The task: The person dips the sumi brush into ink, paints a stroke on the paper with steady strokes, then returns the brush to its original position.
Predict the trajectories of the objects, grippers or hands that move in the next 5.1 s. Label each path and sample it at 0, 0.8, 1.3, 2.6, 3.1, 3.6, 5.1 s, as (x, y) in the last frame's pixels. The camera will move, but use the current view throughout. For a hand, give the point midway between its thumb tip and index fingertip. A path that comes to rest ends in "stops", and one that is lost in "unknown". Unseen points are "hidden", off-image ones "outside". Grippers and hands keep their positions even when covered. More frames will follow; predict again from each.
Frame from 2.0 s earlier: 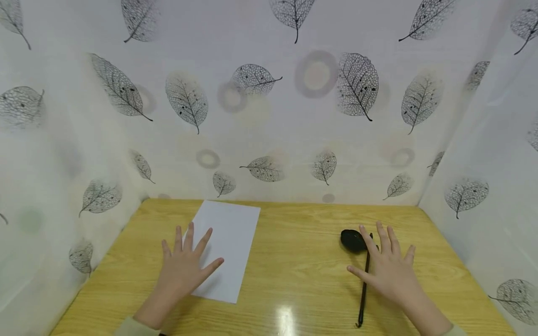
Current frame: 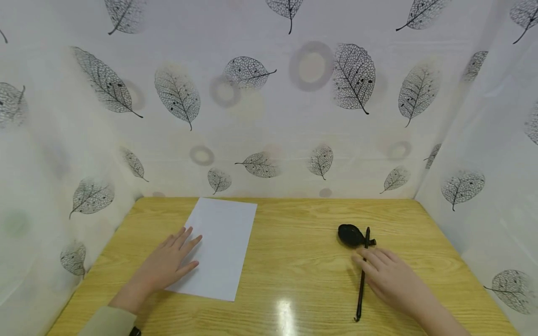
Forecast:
white sheet of paper: (211, 245) (211, 245) (212, 245) (220, 248) (225, 250) (228, 250) (254, 247)
dark sumi brush: (363, 273) (363, 273) (363, 273) (362, 273) (359, 267) (364, 258) (364, 233)
left hand: (199, 250) (198, 256) (199, 259) (206, 264) (210, 266) (212, 268) (242, 267)
right hand: (358, 266) (359, 271) (359, 272) (360, 273) (359, 269) (365, 259) (366, 227)

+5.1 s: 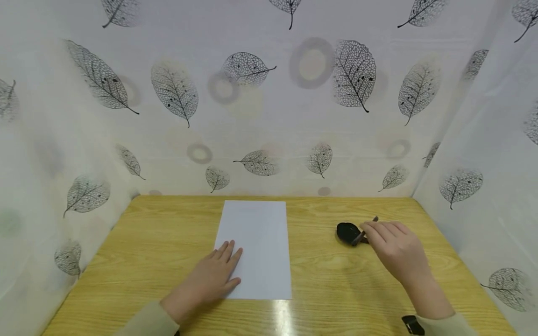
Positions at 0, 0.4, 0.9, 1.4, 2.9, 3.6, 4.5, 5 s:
white sheet of paper: (252, 245) (259, 246) (268, 246) (275, 248) (282, 248) stops
dark sumi brush: (364, 232) (369, 229) (379, 225) (380, 223) (386, 224) (388, 224) (397, 224) (401, 225)
left hand: (240, 266) (247, 266) (256, 267) (263, 268) (269, 270) (262, 277) unknown
right hand: (366, 226) (368, 225) (374, 225) (373, 224) (379, 225) (381, 225) (392, 222) (396, 222)

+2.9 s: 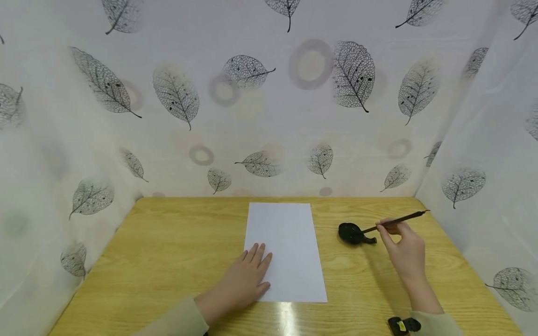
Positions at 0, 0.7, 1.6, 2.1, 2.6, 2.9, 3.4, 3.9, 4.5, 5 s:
dark sumi brush: (388, 224) (390, 224) (398, 224) (402, 224) (411, 226) (414, 225) (407, 225) (413, 224) (410, 227) (408, 224)
right hand: (380, 225) (382, 225) (394, 221) (398, 221) (404, 223) (407, 223) (400, 223) (405, 224) (403, 225) (401, 223)

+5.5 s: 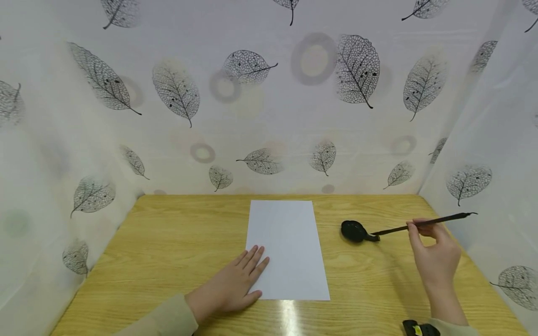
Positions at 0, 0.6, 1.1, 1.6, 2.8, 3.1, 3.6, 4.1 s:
dark sumi brush: (419, 224) (413, 217) (397, 211) (371, 208) (338, 208) (330, 208) (317, 210) (306, 212)
right hand: (412, 223) (405, 217) (387, 212) (364, 208) (331, 207) (324, 208) (312, 211) (301, 212)

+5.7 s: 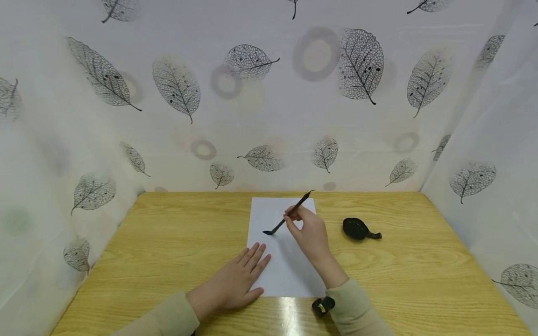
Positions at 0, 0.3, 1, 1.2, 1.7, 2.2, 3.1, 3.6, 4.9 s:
dark sumi brush: (289, 214) (289, 214) (289, 214) (290, 213) (297, 212) (309, 211) (328, 213) (335, 216) (337, 216)
right hand: (285, 215) (284, 216) (284, 215) (285, 215) (293, 214) (305, 214) (323, 215) (329, 218) (330, 218)

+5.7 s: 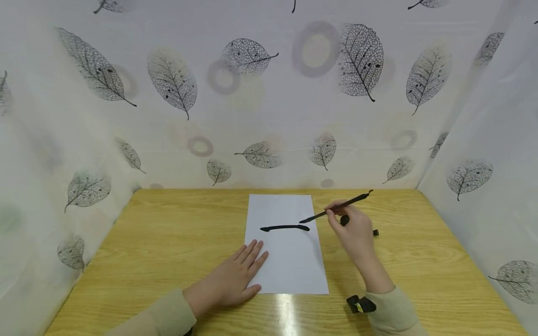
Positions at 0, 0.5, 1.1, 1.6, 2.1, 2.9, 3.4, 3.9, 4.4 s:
dark sumi brush: (334, 209) (345, 205) (354, 210) (359, 220) (358, 231) (365, 241) (366, 245) (368, 252) (369, 261)
right hand: (328, 210) (338, 206) (348, 207) (355, 214) (358, 225) (365, 237) (365, 242) (368, 251) (367, 261)

